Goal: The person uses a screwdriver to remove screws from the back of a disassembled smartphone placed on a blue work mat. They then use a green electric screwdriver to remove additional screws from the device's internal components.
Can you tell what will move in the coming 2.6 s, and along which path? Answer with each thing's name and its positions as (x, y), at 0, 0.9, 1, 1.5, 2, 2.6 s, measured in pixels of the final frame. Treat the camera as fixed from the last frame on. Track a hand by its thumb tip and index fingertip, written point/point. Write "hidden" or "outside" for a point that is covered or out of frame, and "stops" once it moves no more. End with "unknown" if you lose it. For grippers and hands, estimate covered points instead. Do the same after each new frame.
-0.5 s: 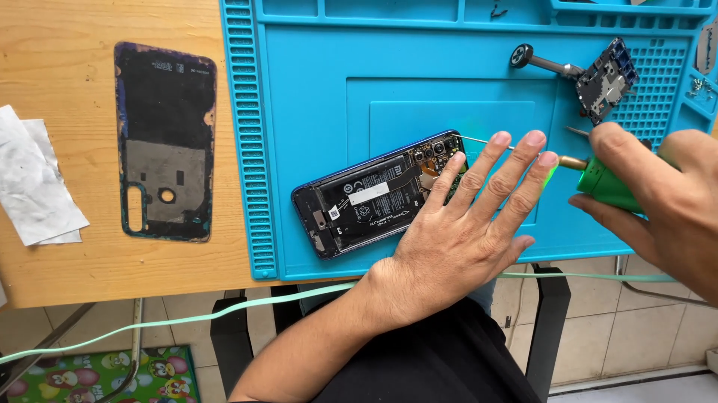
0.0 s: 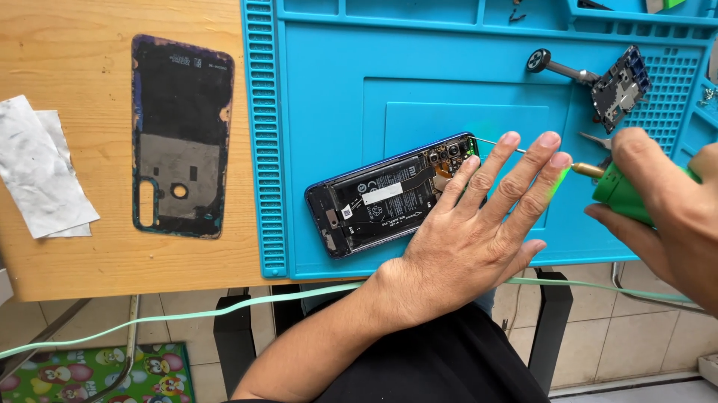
green corded electric screwdriver: (624, 194) (607, 316) (585, 324) (562, 365) (576, 309) (606, 338)
left hand: (537, 241)/(564, 161) (467, 271)/(483, 253) (451, 295)/(459, 296) (396, 376)/(383, 365) (218, 357)/(214, 379) (535, 301)/(534, 264)
right hand: (593, 205)/(636, 159) (574, 334)/(580, 255) (558, 343)/(561, 272) (552, 394)/(534, 318) (552, 335)/(549, 270) (648, 348)/(581, 281)

